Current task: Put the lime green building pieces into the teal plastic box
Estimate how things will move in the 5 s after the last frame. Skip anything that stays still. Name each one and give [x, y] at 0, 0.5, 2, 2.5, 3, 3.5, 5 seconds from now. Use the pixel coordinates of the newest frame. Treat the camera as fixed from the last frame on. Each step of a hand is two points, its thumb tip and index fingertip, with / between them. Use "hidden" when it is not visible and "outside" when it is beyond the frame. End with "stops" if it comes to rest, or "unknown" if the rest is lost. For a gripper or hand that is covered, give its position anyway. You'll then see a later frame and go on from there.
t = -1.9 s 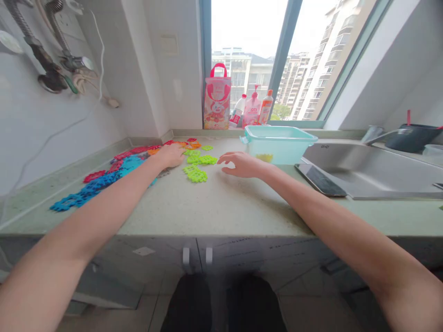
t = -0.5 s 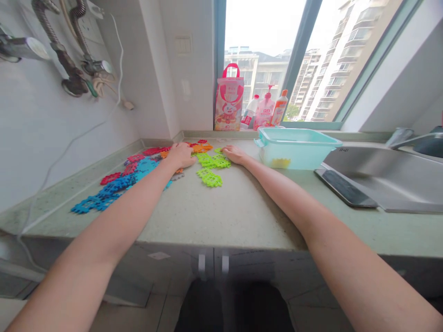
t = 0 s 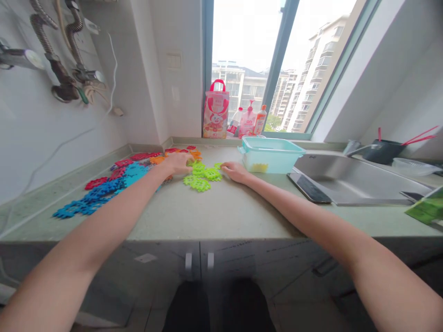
left hand: [190, 168]/[193, 162] [188, 166]/[195, 164] [203, 179]/[203, 172] [197, 178]/[199, 172] [198, 178]/[199, 172] [197, 178]/[199, 172] [199, 170]/[196, 168]
right hand: [222, 168]/[219, 169] [224, 175]/[221, 172] [222, 176]/[219, 172] [221, 178]/[220, 174] [213, 179]/[212, 173] [218, 181]/[216, 173] [218, 173]/[217, 170]

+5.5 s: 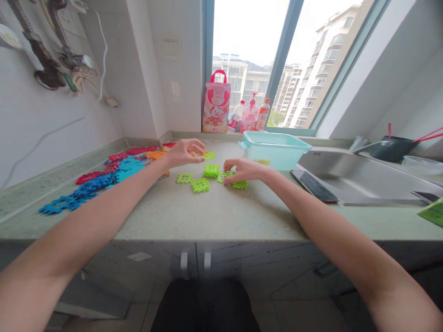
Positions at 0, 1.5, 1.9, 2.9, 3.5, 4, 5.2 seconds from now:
left hand: [204, 160]/[202, 151] [209, 178]/[214, 163] [209, 178]/[215, 163] [212, 177]/[215, 165] [209, 174]/[211, 160] stops
right hand: [224, 182]/[225, 174] [222, 166]/[221, 159] [220, 169]/[217, 163] [216, 167]/[213, 164] [230, 175]/[231, 170] [232, 174]/[232, 168] [227, 168]/[228, 166]

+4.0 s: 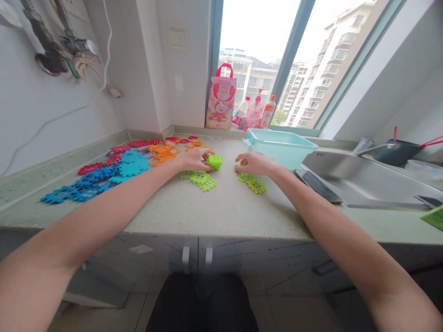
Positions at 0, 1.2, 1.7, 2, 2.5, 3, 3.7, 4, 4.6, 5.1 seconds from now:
stack of lime green building pieces: [215, 161] [215, 161] [216, 162] [216, 163] [217, 164] [213, 158] [217, 162] [223, 165] [218, 159] [212, 156]
lime green building piece: [257, 186] [257, 186] [257, 186] [257, 186] [257, 186] [257, 186] [233, 161] [231, 153] hidden hidden
lime green building piece: [247, 178] [247, 178] [239, 170] [227, 155] [222, 160] hidden hidden hidden hidden hidden
right hand: [236, 170]/[235, 164] [231, 165]/[232, 163] [237, 175]/[234, 168] [225, 159]/[221, 153] [221, 165]/[220, 160] [241, 177]/[251, 174] [233, 169]/[229, 160] [231, 159]/[228, 152] [210, 182]/[208, 181] [216, 190]/[216, 188]

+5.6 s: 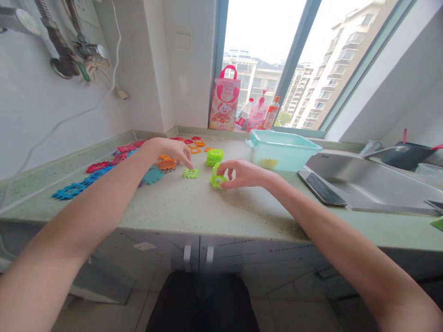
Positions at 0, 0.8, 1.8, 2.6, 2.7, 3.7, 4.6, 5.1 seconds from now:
stack of lime green building pieces: [215, 158] [215, 158] [215, 157] [225, 163] [225, 163] [223, 162] [229, 147] hidden
lime green building piece: [217, 178] [210, 178] [227, 151] hidden hidden hidden hidden hidden
lime green building piece: [190, 173] [198, 151] hidden hidden hidden hidden hidden hidden
left hand: [189, 169]/[187, 164] [193, 156]/[195, 151] [212, 169]/[213, 147] unknown
right hand: [222, 186]/[218, 179] [216, 175]/[214, 172] [227, 159]/[225, 150] [228, 159]/[226, 151] [228, 161]/[226, 145] [224, 174]/[216, 148] [236, 157]/[228, 133] [231, 168]/[224, 162]

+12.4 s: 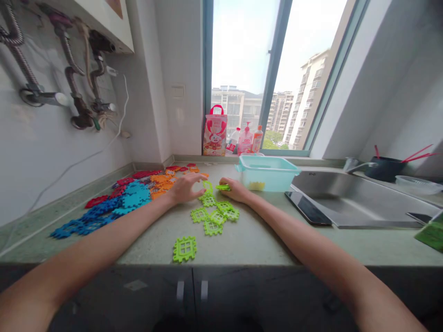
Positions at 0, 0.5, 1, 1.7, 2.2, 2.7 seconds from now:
lime green window-shaped piece: [207, 187] [205, 191] [204, 191] [206, 190] [206, 197] [205, 195]
lime green building piece: [223, 187] [259, 156] [259, 160] hidden hidden hidden
left hand: [205, 187]/[206, 179] [204, 192]/[205, 187] [202, 192]/[202, 188] [203, 192]/[205, 185] [208, 201]/[210, 192] [210, 204]/[212, 195]
right hand: [222, 192]/[220, 188] [257, 158]/[257, 155] [261, 166]/[263, 158] [240, 175]/[235, 170] [229, 189]/[228, 181] [225, 192]/[224, 185]

